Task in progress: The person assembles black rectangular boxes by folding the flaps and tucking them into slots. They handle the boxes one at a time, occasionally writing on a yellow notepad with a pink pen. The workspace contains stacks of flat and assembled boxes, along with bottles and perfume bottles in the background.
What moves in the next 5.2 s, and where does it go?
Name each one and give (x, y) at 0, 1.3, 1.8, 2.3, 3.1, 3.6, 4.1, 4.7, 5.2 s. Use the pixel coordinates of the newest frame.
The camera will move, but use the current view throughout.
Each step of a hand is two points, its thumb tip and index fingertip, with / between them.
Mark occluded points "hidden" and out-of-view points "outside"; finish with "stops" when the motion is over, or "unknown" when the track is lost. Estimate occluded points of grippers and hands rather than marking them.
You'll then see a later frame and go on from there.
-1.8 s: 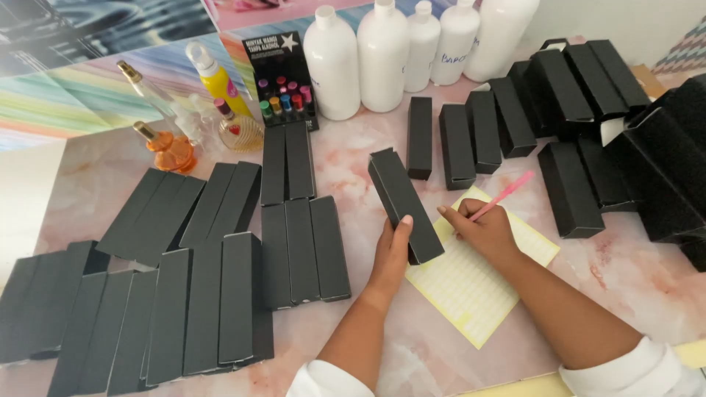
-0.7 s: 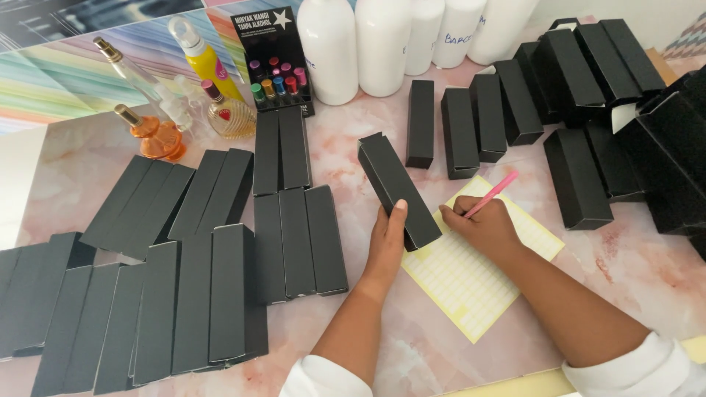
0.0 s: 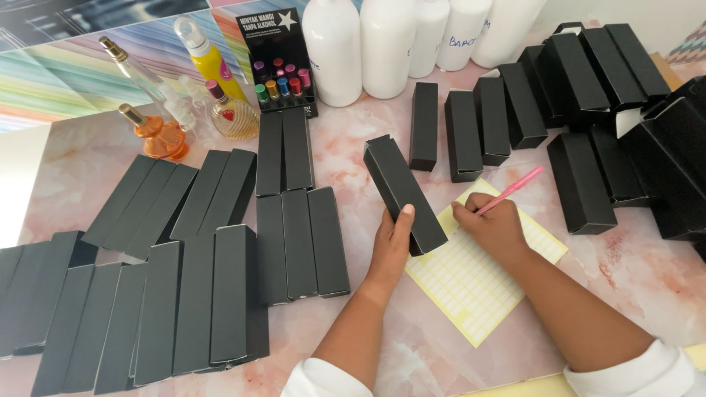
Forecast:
black rectangular box: (405, 195) (406, 195) (406, 194) (407, 195) (407, 194) (407, 195) (390, 191) (462, 220) (466, 235)
pink pen: (503, 196) (495, 196) (492, 198) (496, 197) (494, 198) (474, 174) (461, 201) (440, 218) (440, 218)
left hand: (412, 201)/(408, 197) (414, 202)/(410, 198) (415, 202)/(410, 196) (415, 203)/(408, 196) (415, 202)/(410, 196) (416, 203)/(409, 196) (410, 213)/(393, 196) (443, 253)/(425, 210) (455, 273)/(443, 219)
right hand: (456, 209)/(472, 224) (454, 210)/(469, 226) (453, 212)/(469, 227) (454, 208)/(470, 224) (453, 213)/(470, 227) (469, 214)/(484, 208) (476, 222)/(486, 219) (473, 232)/(494, 188) (520, 231)/(500, 209)

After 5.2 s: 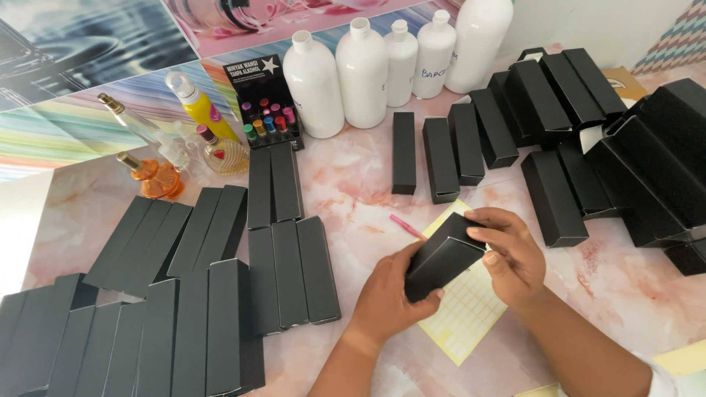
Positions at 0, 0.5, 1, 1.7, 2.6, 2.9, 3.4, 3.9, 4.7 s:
left hand: (438, 295)/(424, 243) (449, 309)/(438, 270) (463, 306)/(433, 256) (461, 301)/(434, 253) (462, 301)/(435, 254) (462, 303)/(435, 255) (461, 300)/(435, 255) (460, 300)/(434, 254) (449, 312)/(439, 270)
right hand: (492, 252)/(473, 232) (497, 238)/(479, 237) (522, 247)/(476, 219) (515, 237)/(478, 216) (509, 233)/(477, 214) (508, 234)/(478, 215) (506, 230)/(477, 212) (507, 230)/(478, 211) (500, 247)/(475, 227)

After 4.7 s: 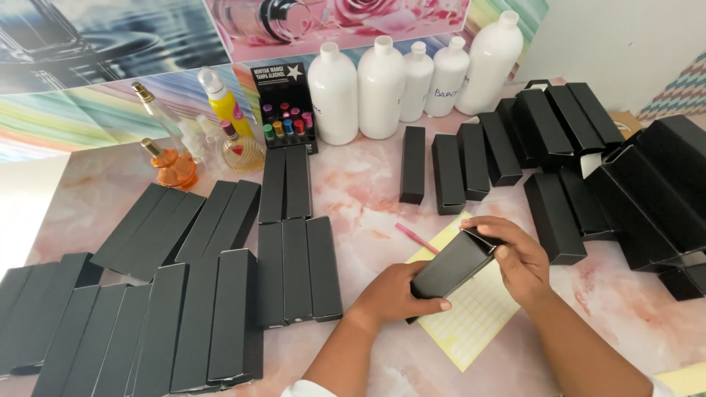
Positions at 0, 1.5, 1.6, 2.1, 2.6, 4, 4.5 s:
black rectangular box: (452, 266) (476, 264) (471, 268) (438, 269) (436, 276) (444, 269) (451, 267)
left hand: (447, 310)/(439, 272) (463, 312)/(464, 262) (471, 325)/(473, 267) (440, 326)/(441, 282) (433, 319)/(408, 276) (413, 330)/(442, 296) (421, 317)/(435, 287)
right hand: (500, 247)/(478, 228) (506, 210)/(493, 207) (498, 211)/(486, 209) (455, 236)/(446, 207) (448, 265)/(451, 220) (465, 236)/(464, 213) (488, 219)/(483, 222)

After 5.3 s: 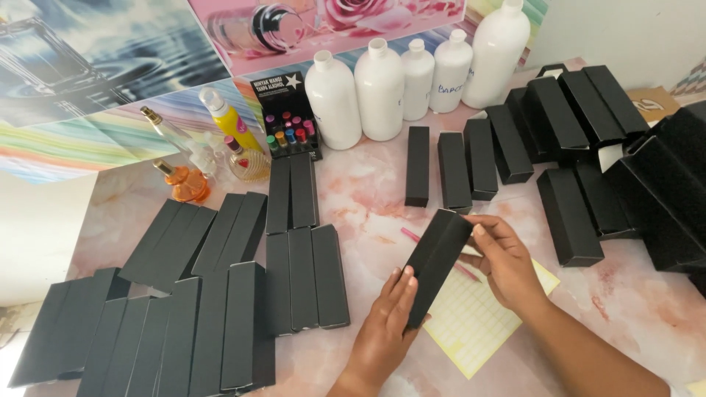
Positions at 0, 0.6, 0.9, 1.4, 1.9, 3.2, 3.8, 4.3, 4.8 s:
black rectangular box: (435, 268) (447, 273) (444, 266) (450, 277) (452, 270) (422, 252) (379, 241) stops
pink pen: (440, 255) (440, 255) (440, 255) (440, 255) (440, 255) (440, 255) (440, 255) (440, 255) (449, 232)
left hand: (426, 319)/(415, 279) (431, 330)/(423, 285) (421, 319)/(436, 292) (444, 342)/(423, 283) (451, 345)/(448, 299) (400, 300)/(392, 266) (406, 306)/(359, 260) (438, 330)/(420, 292) (441, 339)/(443, 309)
right hand: (478, 230)/(467, 224) (470, 245)/(469, 218) (473, 239)/(467, 218) (487, 234)/(480, 225) (472, 240)/(478, 226) (411, 279)/(411, 252) (383, 277)/(373, 236) (449, 257)/(472, 258) (454, 265)/(460, 259)

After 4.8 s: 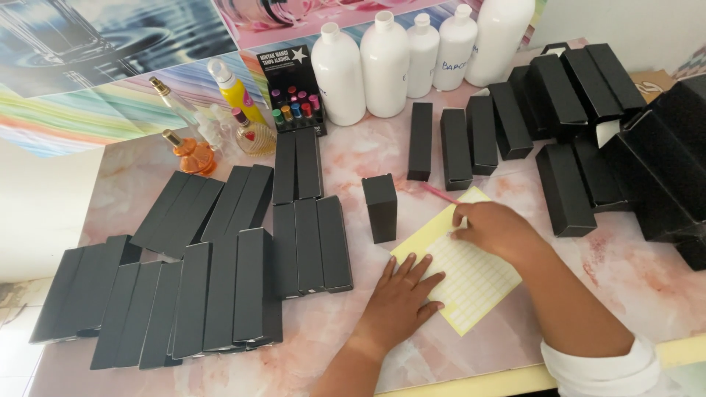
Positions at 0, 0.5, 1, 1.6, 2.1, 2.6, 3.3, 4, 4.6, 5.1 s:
small white label sticker: hidden hidden hidden hidden hidden (453, 236) (454, 236) (453, 236) (449, 225) (422, 185)
left hand: (440, 302)/(442, 276) (440, 303)/(441, 276) (440, 302)/(441, 276) (440, 302)/(441, 276) (440, 302)/(441, 276) (440, 303)/(441, 277) (441, 303)/(442, 276) (439, 303)/(441, 276) (419, 276)/(357, 249) (400, 230)/(362, 203)
right hand: (454, 234)/(459, 229) (454, 235)/(454, 235) (453, 235)/(456, 234) (457, 235)/(455, 242) (454, 238)/(458, 232) (453, 238)/(455, 236) (453, 240)/(455, 236) (453, 240)/(459, 230) (445, 228)/(449, 231) (418, 244)/(421, 182)

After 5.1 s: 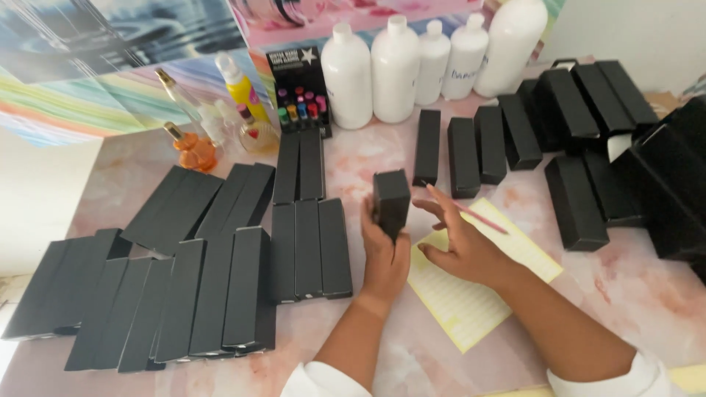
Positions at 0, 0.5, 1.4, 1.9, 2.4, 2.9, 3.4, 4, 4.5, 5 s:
black rectangular box: (390, 203) (408, 238) (410, 229) (404, 221) (404, 223) (406, 227) (434, 239) (455, 241) (295, 249) (282, 252)
small white label sticker: (429, 187) (422, 183) (469, 233) (447, 250) (436, 257) (433, 264) hidden hidden hidden hidden
left hand: (405, 234)/(367, 204) (409, 228)/(349, 193) (396, 212)/(361, 207) (390, 205)/(356, 205) (393, 205)/(355, 197) (395, 206)/(357, 195) (421, 227)/(379, 189) (480, 333)/(475, 280) (307, 332)/(305, 307) (310, 310)/(283, 287)
right hand: (422, 249)/(428, 184) (435, 268)/(425, 188) (467, 240)/(467, 225) (450, 259)/(452, 250) (443, 260)/(446, 256) (447, 259)/(460, 241) (457, 209)/(434, 198) (459, 198)/(457, 185) (284, 203)/(281, 194) (268, 216)/(274, 184)

